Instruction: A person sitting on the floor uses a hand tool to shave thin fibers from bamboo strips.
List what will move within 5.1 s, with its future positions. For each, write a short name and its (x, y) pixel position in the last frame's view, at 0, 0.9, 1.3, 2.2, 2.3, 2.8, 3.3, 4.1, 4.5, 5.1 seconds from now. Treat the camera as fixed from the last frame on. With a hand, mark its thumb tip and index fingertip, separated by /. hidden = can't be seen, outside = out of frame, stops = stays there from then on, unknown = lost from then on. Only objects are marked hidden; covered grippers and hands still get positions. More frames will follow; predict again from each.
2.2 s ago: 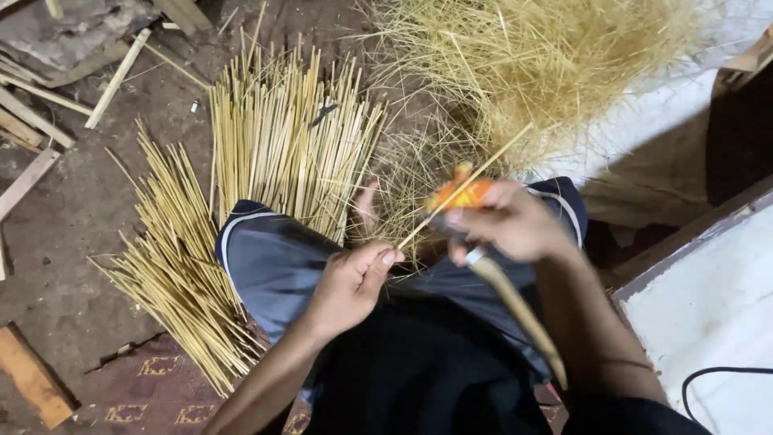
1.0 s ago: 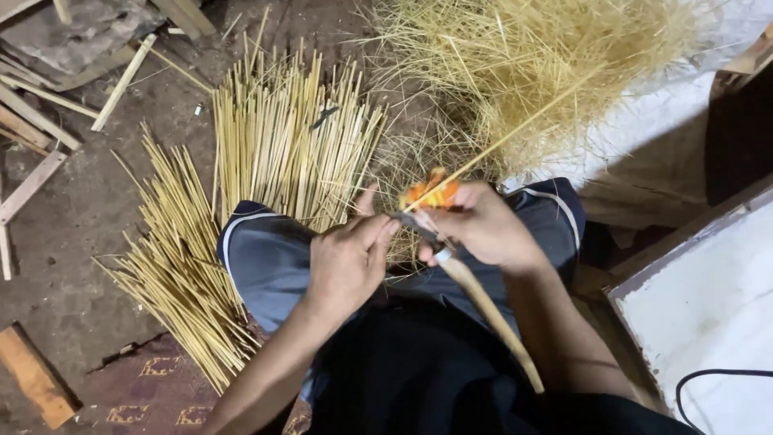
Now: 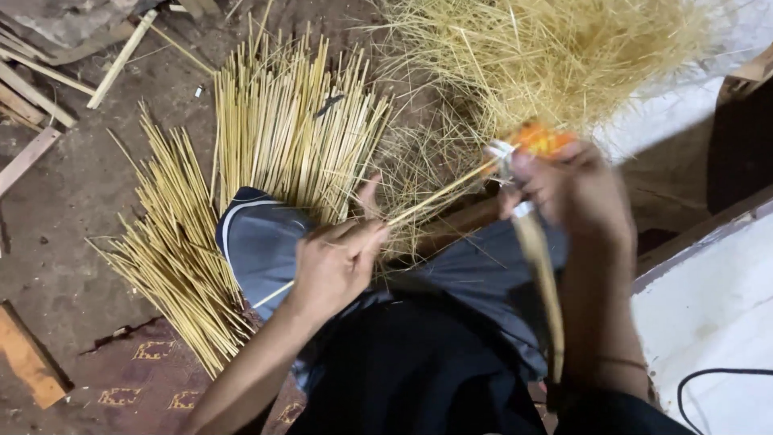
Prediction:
long wooden-handled knife: (539, 256) (542, 245) (512, 262) (317, 263) (301, 273) (275, 278) (397, 217) (461, 231) (476, 287) (504, 287)
thin bamboo strip: (393, 222) (437, 180) (454, 172) hidden hidden hidden hidden hidden hidden hidden
thin bamboo strip: hidden hidden hidden hidden hidden hidden hidden (366, 174) (447, 164) (440, 196)
left hand: (377, 233)/(385, 227) (353, 230)/(356, 225) (354, 235)/(360, 231) (206, 302)/(205, 296) (203, 315)/(202, 311) (199, 312)/(194, 311) (288, 160)/(285, 158) (371, 172)/(377, 159) (380, 226)/(391, 219) (374, 252)/(387, 250)
right hand: (516, 163)/(510, 154) (525, 135)/(529, 142) (475, 164)/(468, 155) (210, 226)/(222, 224) (182, 246)/(195, 243) (161, 253)/(173, 253) (333, 143)/(339, 149) (421, 129)/(430, 132) (421, 206)/(413, 196) (461, 193)/(449, 188)

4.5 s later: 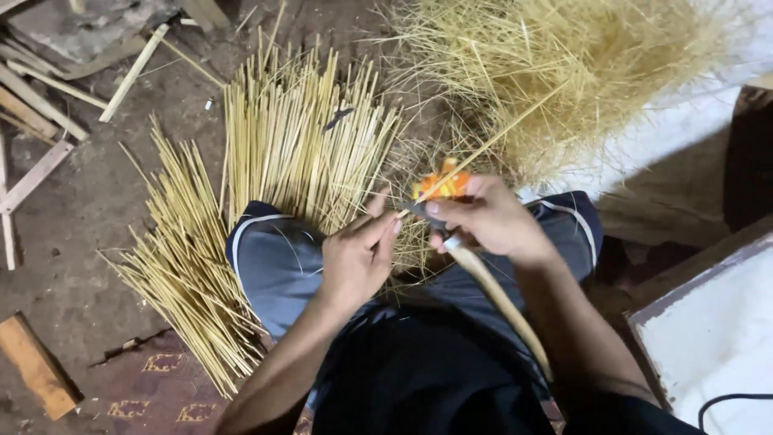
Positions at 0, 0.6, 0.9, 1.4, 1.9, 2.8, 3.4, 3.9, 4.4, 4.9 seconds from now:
long wooden-handled knife: (490, 288) (520, 288) (525, 283) (511, 305) (535, 284) (544, 274) (602, 240) (584, 260) (507, 312) (566, 267)
thin bamboo strip: (465, 163) (456, 195) (454, 191) (455, 203) (433, 221) (441, 202) (453, 188) (445, 208) (458, 203) (440, 204)
left hand: (396, 223)/(407, 217) (389, 250)/(402, 248) (393, 252)/(405, 249) (392, 258)/(404, 265) (377, 263)/(385, 257) (394, 241)/(394, 220) (375, 258)/(382, 252) (374, 268)/(386, 262) (394, 261)/(405, 262) (369, 262)/(374, 254)
right hand: (437, 205)/(429, 195) (478, 193)/(466, 188) (482, 203)/(477, 206) (456, 227)/(443, 224) (489, 195)/(481, 185) (522, 171)/(522, 175) (599, 133)/(594, 137) (572, 143)/(570, 158) (447, 231)/(441, 232) (542, 158)/(544, 156)

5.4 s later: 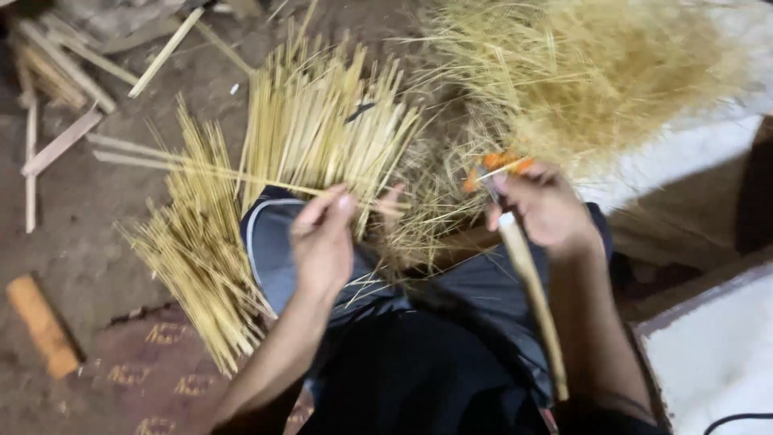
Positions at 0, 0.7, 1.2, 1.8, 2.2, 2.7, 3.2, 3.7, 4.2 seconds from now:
long wooden-handled knife: (530, 275) (487, 300) (566, 241) (401, 260) (330, 263) (308, 279) (398, 224) (479, 269) (495, 278)
thin bamboo strip: (248, 178) (448, 196) (417, 190) (253, 196) (218, 279) hidden hidden hidden hidden
left hand: (354, 200)/(349, 183) (395, 234)/(398, 227) (361, 234)/(366, 227) (259, 256)/(257, 248) (213, 299)/(213, 290) (224, 305)/(212, 305) (289, 184)/(286, 178) (344, 159)/(341, 152) (353, 117)/(353, 116)
right hand: (497, 172)/(504, 188) (446, 209)/(439, 203) (559, 131)/(552, 138) (332, 201)/(337, 203) (232, 233)/(243, 229) (206, 259)/(218, 253) (335, 153)/(337, 154) (436, 182)/(439, 189) (458, 184)/(459, 190)

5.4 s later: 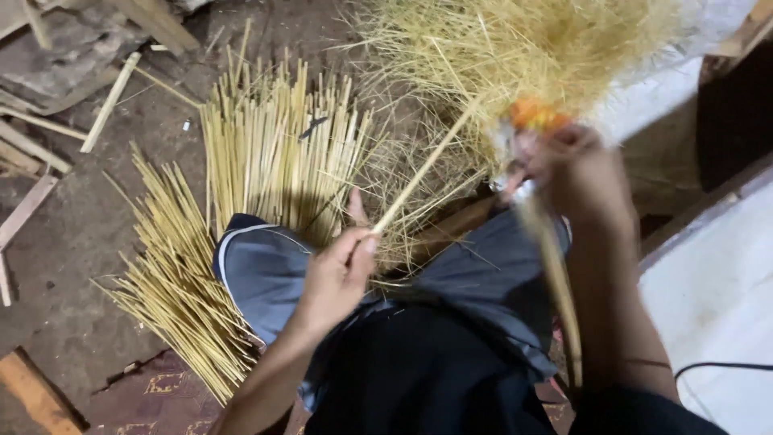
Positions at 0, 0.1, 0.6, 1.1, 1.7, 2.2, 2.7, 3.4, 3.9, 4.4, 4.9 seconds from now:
long wooden-handled knife: (548, 250) (496, 291) (496, 295) (503, 283) (524, 255) (505, 276) (511, 282) (486, 298) (492, 292) (498, 295) (491, 299)
thin bamboo strip: (417, 179) (445, 175) (439, 187) (423, 214) (417, 205) (420, 200) (294, 216) (456, 167) (436, 186) stops
left hand: (371, 244)/(376, 239) (389, 237)/(401, 232) (385, 247)/(398, 242) (375, 259)/(384, 253) (362, 267)/(370, 261) (364, 257)/(372, 243) (334, 201)/(329, 188) (382, 235)/(388, 229) (374, 249)/(381, 246) (379, 252)/(390, 251) (384, 255)/(398, 255)
right hand: (516, 146)/(511, 141) (445, 211)/(433, 206) (441, 219)/(430, 209) (445, 204)/(438, 203) (470, 173)/(467, 179) (446, 200)/(437, 199) (469, 167)/(467, 188) (418, 216)/(414, 214) (439, 209)/(425, 200) (445, 199)/(429, 201) (433, 219)/(414, 218)

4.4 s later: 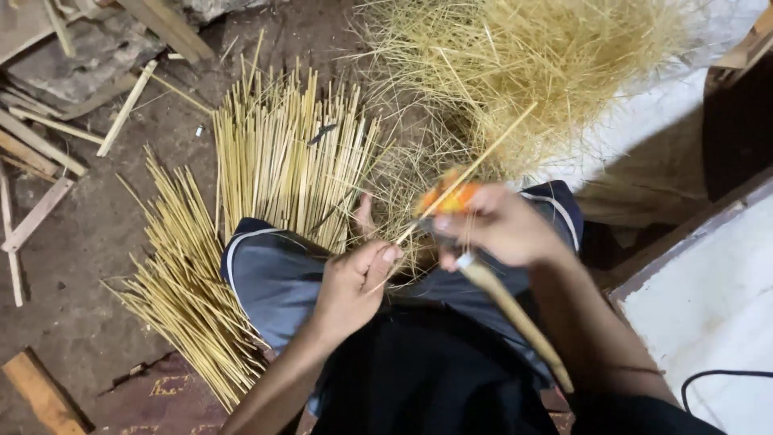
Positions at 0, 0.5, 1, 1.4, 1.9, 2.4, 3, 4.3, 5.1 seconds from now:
long wooden-handled knife: (502, 298) (495, 302) (545, 257) (504, 305) (546, 261) (479, 278) (488, 294) (500, 283) (478, 246)
thin bamboo strip: (444, 196) (445, 192) (429, 213) (438, 212) (431, 213) (349, 225) (448, 184) (427, 204) (317, 184)
left hand: (385, 253)/(396, 252) (389, 255)/(403, 256) (376, 268)/(386, 268) (383, 264)/(390, 250) (369, 266)/(378, 256) (396, 208)/(402, 201) (387, 244)/(394, 237) (364, 261)/(376, 260) (308, 255)/(313, 249)
right hand: (452, 202)/(436, 204) (440, 221)/(421, 220) (510, 165)/(505, 173) (447, 228)/(431, 221) (513, 167)/(504, 176) (440, 189)/(439, 193) (433, 213)/(425, 206) (447, 193)/(442, 194) (430, 143)/(436, 161)

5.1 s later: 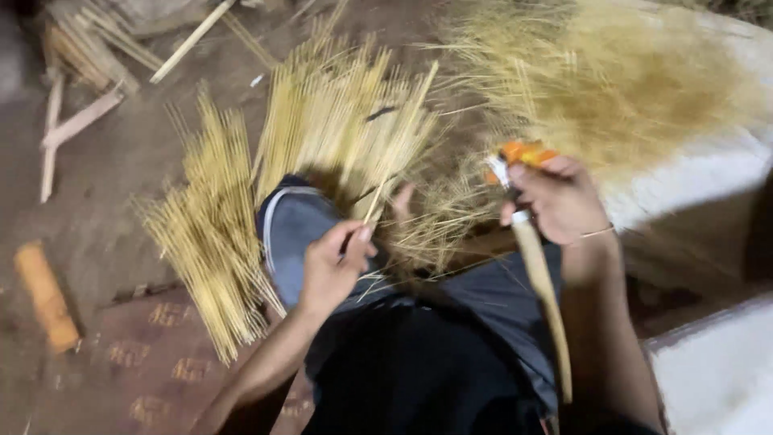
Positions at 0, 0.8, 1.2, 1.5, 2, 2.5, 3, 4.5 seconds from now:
long wooden-handled knife: (539, 271) (322, 275) (336, 238) (437, 227) (473, 271) (481, 269) (491, 271) (615, 258)
thin bamboo strip: hidden hidden hidden hidden hidden (368, 126) (360, 99) (470, 206)
left hand: (363, 233)/(370, 228) (219, 305)/(224, 310) (222, 250)/(212, 243) (339, 163)/(338, 162) (359, 164)/(353, 158) (364, 145)/(365, 145) (362, 81)/(368, 69) (378, 261)/(387, 254)
right hand: (519, 157)/(518, 176) (216, 242)/(220, 240) (248, 171)/(249, 168) (382, 132)/(387, 135) (438, 175)/(441, 181) (450, 174)/(449, 182) (471, 181)/(465, 178) (610, 146)/(612, 143)

